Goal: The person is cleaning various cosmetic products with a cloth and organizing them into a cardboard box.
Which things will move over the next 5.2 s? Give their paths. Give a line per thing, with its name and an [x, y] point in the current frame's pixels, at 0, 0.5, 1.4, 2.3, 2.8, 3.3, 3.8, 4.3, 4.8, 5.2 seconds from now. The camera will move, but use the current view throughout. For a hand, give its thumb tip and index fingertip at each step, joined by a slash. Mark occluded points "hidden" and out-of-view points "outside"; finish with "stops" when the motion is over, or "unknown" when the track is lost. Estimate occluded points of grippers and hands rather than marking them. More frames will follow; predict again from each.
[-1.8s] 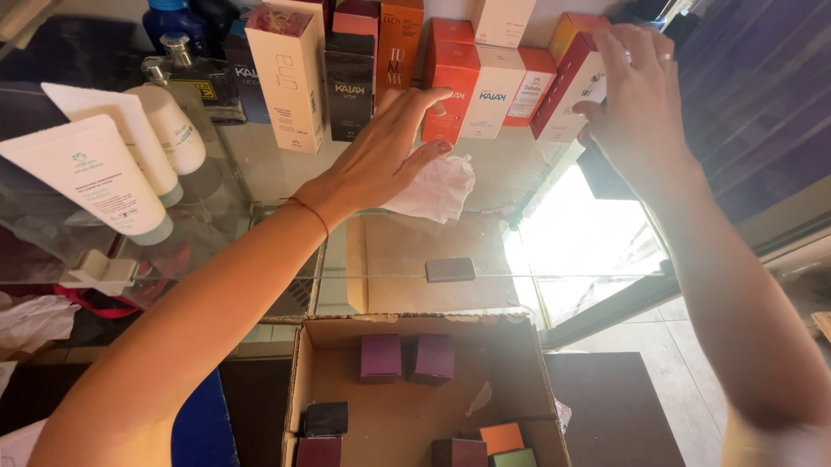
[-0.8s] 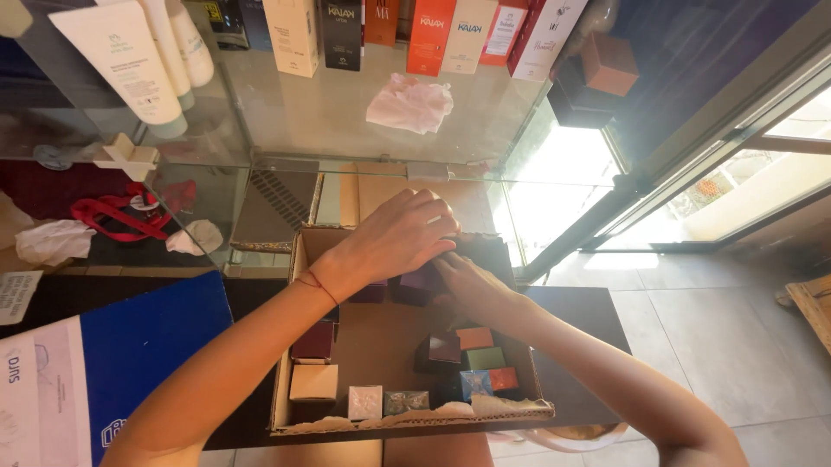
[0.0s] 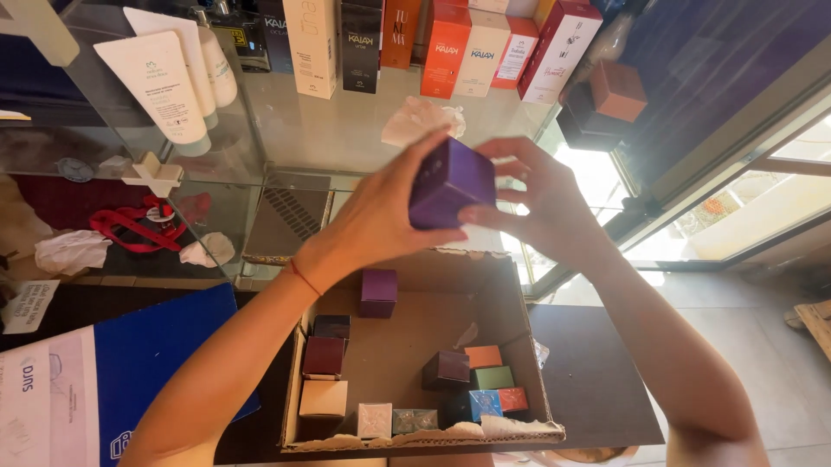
purple Tododia product box: [452, 185] [382, 99] [417, 82] [414, 83] [420, 92] [419, 105] [423, 107] [407, 119] [406, 116] [401, 113]
white cleaning cloth: [421, 121] [447, 114] hidden hidden [533, 103] stops
left hand: [467, 246]/[447, 130] [402, 139]/[369, 55] [423, 125]/[426, 43] [423, 120]/[428, 49] [424, 136]/[439, 58] [423, 144]/[435, 80] [440, 126]/[446, 82] [425, 139]/[433, 113] [426, 133]/[430, 108] [427, 128]/[433, 103]
right hand: [465, 221]/[478, 150] [420, 155]/[409, 143] [422, 115]/[433, 53] [427, 125]/[438, 46] [424, 139]/[437, 45] [418, 150]/[419, 100] [423, 157]/[430, 97] [431, 151]/[421, 107] [419, 146]/[430, 106] [422, 146]/[422, 103]

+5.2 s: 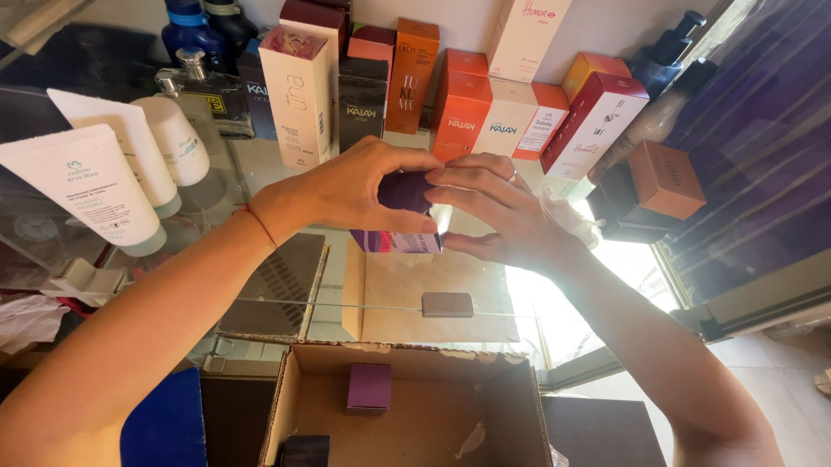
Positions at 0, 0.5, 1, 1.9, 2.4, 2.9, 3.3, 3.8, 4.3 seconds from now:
purple Tododia product box: [403, 211] [408, 210] [415, 179] [430, 188] [441, 196] [441, 191] [435, 165] [363, 154] [356, 152]
white roll-on bottle with purple label: hidden hidden hidden hidden hidden hidden [479, 158] [466, 186] [455, 198]
left hand: [433, 232]/[442, 196] [432, 222]/[443, 186] [435, 197]/[418, 136] [441, 232]/[455, 154] [407, 223]/[456, 165] [405, 212]/[446, 161] [419, 212]/[460, 125] [377, 190]/[341, 99] [455, 231]/[462, 163]
right hand: [426, 248]/[429, 198] [430, 235]/[443, 204] [457, 232]/[451, 170] [465, 198]/[450, 174] [452, 196]/[429, 180] [450, 207]/[436, 185] [475, 169]/[459, 151] [469, 177]/[471, 160] [447, 207]/[454, 171]

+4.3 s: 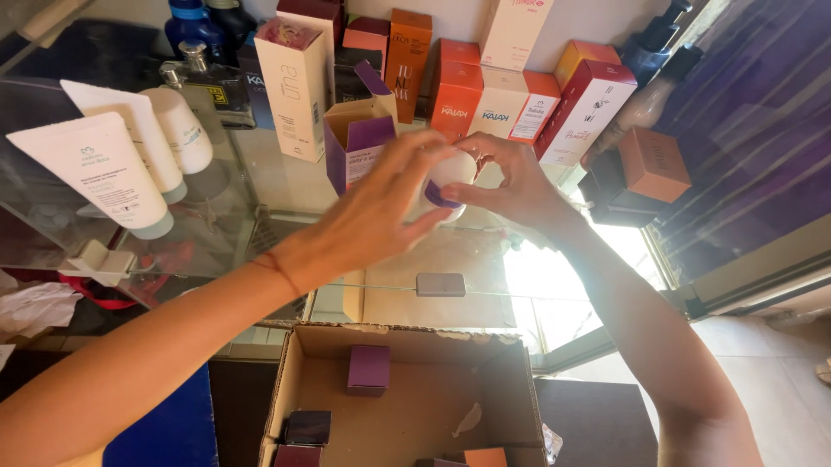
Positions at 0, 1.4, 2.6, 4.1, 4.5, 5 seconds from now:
white roll-on bottle with purple label: [448, 183] hidden [456, 149] [466, 107] [483, 138] [471, 137]
white cleaning cloth: [522, 231] [468, 122] [496, 98] [497, 128] [481, 180] [502, 98]
left hand: [448, 214]/[453, 147] [452, 96]/[481, 102] [471, 100]/[484, 118] [488, 145]/[471, 86] [491, 165]/[501, 100] [490, 167]/[488, 107]
right hand: [441, 191]/[447, 156] [464, 160]/[432, 148] [474, 156]/[473, 90] [513, 126]/[488, 113] [503, 131]/[485, 123] [515, 128]/[490, 98]

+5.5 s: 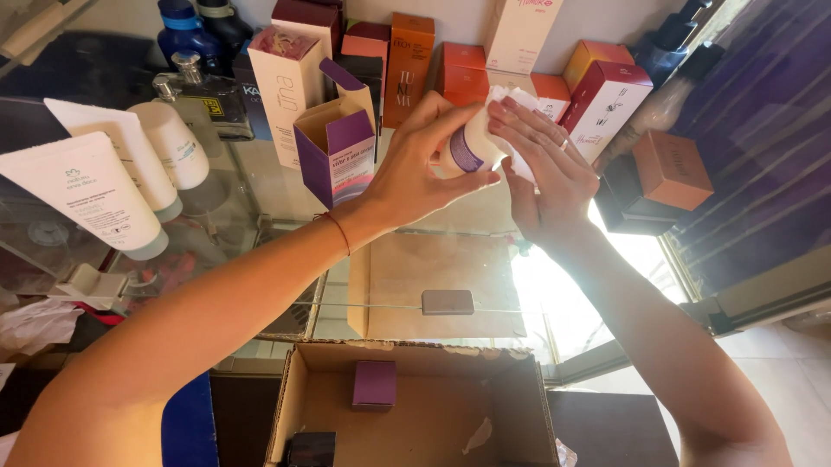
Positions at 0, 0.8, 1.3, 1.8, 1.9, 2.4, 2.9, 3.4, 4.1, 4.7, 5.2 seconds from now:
purple Tododia product box: [335, 149] [335, 149] [335, 149] [332, 152] [333, 151] [406, 176] [433, 152] [429, 151] [426, 151] [416, 149] [417, 151]
white roll-on bottle with purple label: [470, 145] [460, 97] [487, 145] [494, 134] [483, 134] [444, 133] [513, 88] [478, 104] hidden hidden hidden
white cleaning cloth: [519, 123] [482, 180] [460, 215] stops
left hand: [493, 174]/[488, 108] [486, 129]/[461, 52] [494, 173]/[485, 77] [363, 175]/[297, 90] [360, 178]/[302, 93] [443, 186]/[407, 100] [452, 169]/[446, 98] [451, 174]/[437, 90] [443, 172]/[441, 101] [437, 165]/[424, 123] [450, 174]/[414, 115]
right hand: [512, 158]/[489, 133] [454, 194]/[443, 169] [469, 170]/[494, 114] [498, 164]/[517, 101] [490, 165]/[509, 98] [441, 187]/[476, 96] [514, 121]/[550, 58] [463, 102]/[493, 80] [438, 132]/[430, 120] [429, 137]/[430, 125] [442, 128]/[430, 111]

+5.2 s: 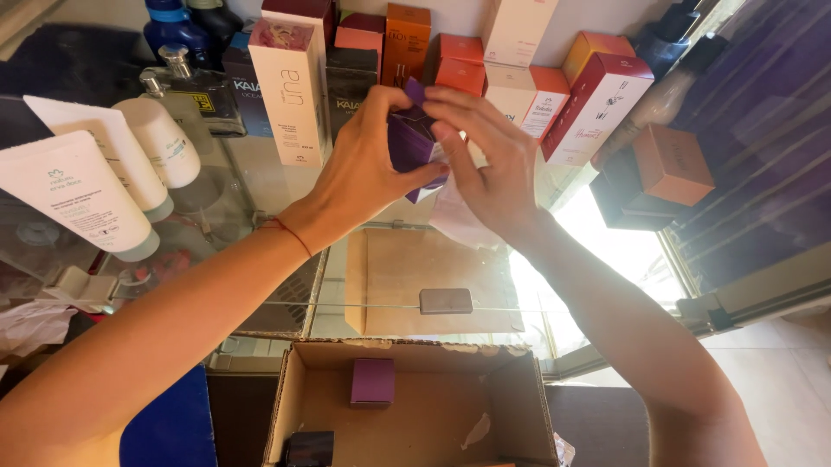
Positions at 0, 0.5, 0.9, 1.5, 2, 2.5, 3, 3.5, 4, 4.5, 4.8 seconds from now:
purple Tododia product box: [415, 145] [412, 143] [413, 147] [430, 149] [437, 161] [431, 156] [416, 100] [417, 89] [421, 147] [396, 105] [409, 126]
white cleaning cloth: [462, 214] [462, 214] [462, 214] [474, 209] [452, 125] [461, 157] [450, 138] [511, 120] [465, 122] [423, 177] [441, 161]
left hand: [450, 169]/[412, 108] [448, 171]/[418, 96] [446, 170]/[421, 95] [445, 169]/[421, 99] [448, 197]/[427, 126] [443, 188]/[423, 125] [403, 98]/[415, 92] [378, 66]/[408, 67] [410, 100]/[456, 116] [381, 76]/[432, 88] [389, 91]/[442, 107]
right hand: [441, 122]/[429, 104] [431, 128]/[425, 121] [429, 132]/[427, 142] [471, 226]/[464, 199] [500, 142]/[437, 111] [503, 164]/[458, 166] [437, 165]/[412, 143] [516, 164]/[501, 106] [457, 162]/[428, 130] [425, 223]/[401, 195] [442, 209]/[416, 182]

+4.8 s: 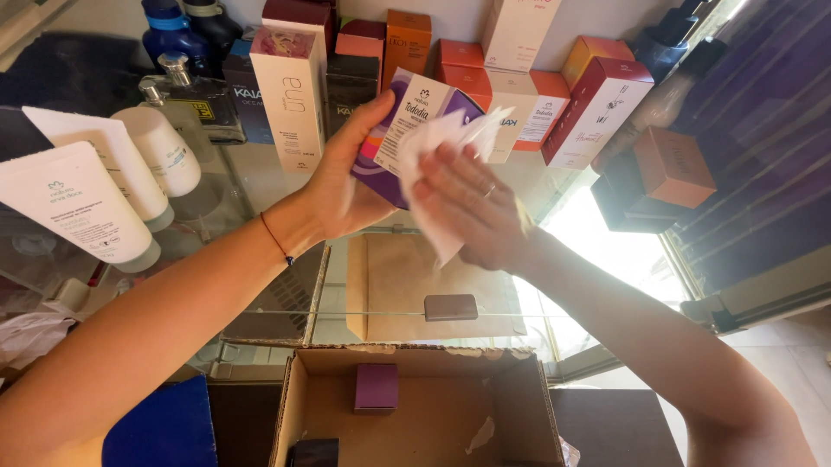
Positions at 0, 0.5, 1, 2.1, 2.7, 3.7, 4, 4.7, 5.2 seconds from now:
purple Tododia product box: [410, 134] [427, 133] [419, 148] [420, 146] [421, 135] [583, 61] [578, 51] [569, 51] [583, 89]
white cleaning cloth: [444, 169] [495, 110] [481, 138] [447, 219] [448, 247] stops
left hand: [391, 100]/[443, 114] [390, 94]/[451, 99] [393, 121]/[422, 94] [435, 195]/[409, 75] [448, 180]/[396, 62] [460, 201]/[434, 90] [456, 198]/[432, 91] [457, 198]/[440, 99] [443, 220]/[458, 165]
right hand: [445, 216]/[418, 189] [502, 129]/[495, 86] [480, 143]/[450, 117] [444, 202]/[444, 202] [441, 245]/[452, 207] [589, 64]/[609, 27] [589, 36]/[621, 14] [577, 38]/[591, 21] [574, 196]/[596, 124]

